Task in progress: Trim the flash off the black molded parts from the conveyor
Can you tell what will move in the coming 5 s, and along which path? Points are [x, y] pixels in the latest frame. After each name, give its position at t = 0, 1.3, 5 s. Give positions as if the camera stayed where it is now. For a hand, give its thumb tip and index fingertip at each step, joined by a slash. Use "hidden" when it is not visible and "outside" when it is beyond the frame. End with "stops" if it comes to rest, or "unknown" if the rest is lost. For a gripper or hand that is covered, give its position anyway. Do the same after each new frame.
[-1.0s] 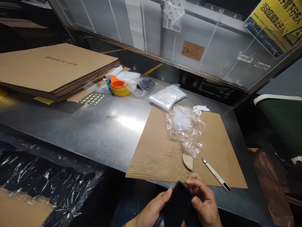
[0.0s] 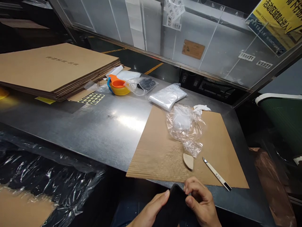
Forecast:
black molded plastic housing: [174, 207] [156, 187] [142, 176]
cream utility knife: [217, 175] [213, 171] [167, 204]
left hand: [169, 187]/[173, 209] [156, 165]/[169, 183] [130, 164]/[146, 160]
right hand: [188, 200]/[185, 196] [209, 166]/[210, 165] [173, 207]/[166, 191]

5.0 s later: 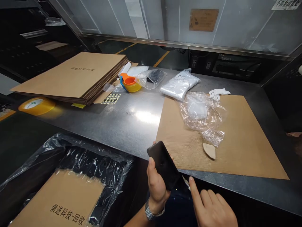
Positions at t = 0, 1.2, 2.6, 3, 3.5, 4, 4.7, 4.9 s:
black molded plastic housing: [165, 166] [169, 168] [177, 167] [190, 180] [194, 186] [198, 199] [189, 185] [192, 187]
cream utility knife: [194, 194] [202, 198] [198, 212] [205, 197] [204, 192] [216, 176] [205, 191] [210, 185]
left hand: [152, 155]/[167, 151] [156, 155]/[162, 143] [171, 149]/[184, 158] [187, 159]/[195, 175] [192, 165]/[200, 177] [195, 172]/[206, 201] [184, 163]/[191, 172] [187, 167]/[193, 170]
right hand: [199, 196]/[190, 180] [196, 197]/[192, 183] [195, 200]/[187, 215] [196, 192]/[198, 199] [191, 190]/[200, 197] [205, 169]/[201, 176] [192, 198]/[192, 188] [195, 186]/[196, 176]

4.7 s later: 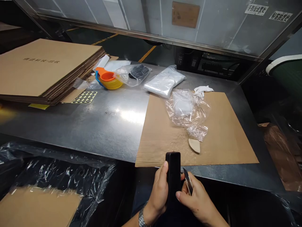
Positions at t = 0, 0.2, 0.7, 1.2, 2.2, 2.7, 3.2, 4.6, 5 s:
black molded plastic housing: [173, 181] [176, 182] [176, 194] [181, 191] [178, 187] [177, 191] [176, 192] stops
cream utility knife: [189, 184] [194, 178] [202, 169] [202, 171] [195, 186] [187, 189] [186, 190] [185, 186] [186, 183]
left hand: [167, 160]/[176, 168] [171, 164]/[178, 167] [177, 168]/[190, 192] [179, 170]/[193, 185] [167, 179]/[178, 172] [175, 183]/[167, 161] [176, 185]/[166, 163] [177, 184]/[168, 166] [177, 184]/[168, 166]
right hand: [176, 194]/[177, 184] [180, 181]/[182, 172] [190, 166]/[187, 172] [191, 169]/[192, 178] [193, 188]/[187, 184] [186, 192]/[183, 186] [185, 192]/[182, 187] [185, 189]/[180, 188] [186, 184]/[182, 182]

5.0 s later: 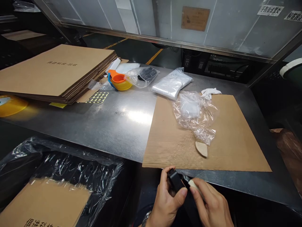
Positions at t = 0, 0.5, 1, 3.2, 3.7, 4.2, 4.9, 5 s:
black molded plastic housing: [183, 197] [184, 198] [183, 198] [184, 150] stops
cream utility knife: [194, 187] [197, 183] [200, 176] [226, 159] stops
small clear plastic bag: hidden hidden hidden [191, 114] [188, 111] [189, 120] [182, 137] [182, 137]
left hand: [185, 188]/[175, 169] [185, 189]/[177, 170] [189, 194]/[182, 173] unknown
right hand: [194, 189]/[190, 186] [191, 181]/[187, 182] [188, 168]/[190, 177] [192, 122]/[192, 120] [190, 118]/[191, 115] [195, 120]/[197, 122] [185, 135]/[190, 139] [182, 139]/[185, 142]

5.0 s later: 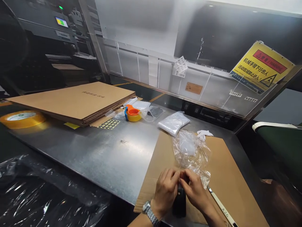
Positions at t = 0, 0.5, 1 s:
black molded plastic housing: [180, 199] [177, 203] [168, 206]
small clear plastic bag: [181, 175] [157, 169] [154, 174]
left hand: [174, 177]/[180, 174] [157, 178]/[160, 179] [159, 189]/[164, 187]
right hand: [181, 176]/[183, 180] [180, 210]/[180, 217] [175, 208]/[174, 215]

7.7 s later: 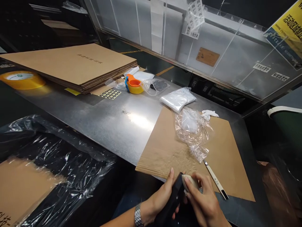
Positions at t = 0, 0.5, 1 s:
black molded plastic housing: [174, 199] [170, 186] [162, 180]
beige wedge-shaped pad: [190, 184] [187, 189] [184, 194]
left hand: [173, 170]/[190, 190] [172, 162]/[179, 178] [162, 161]/[170, 171]

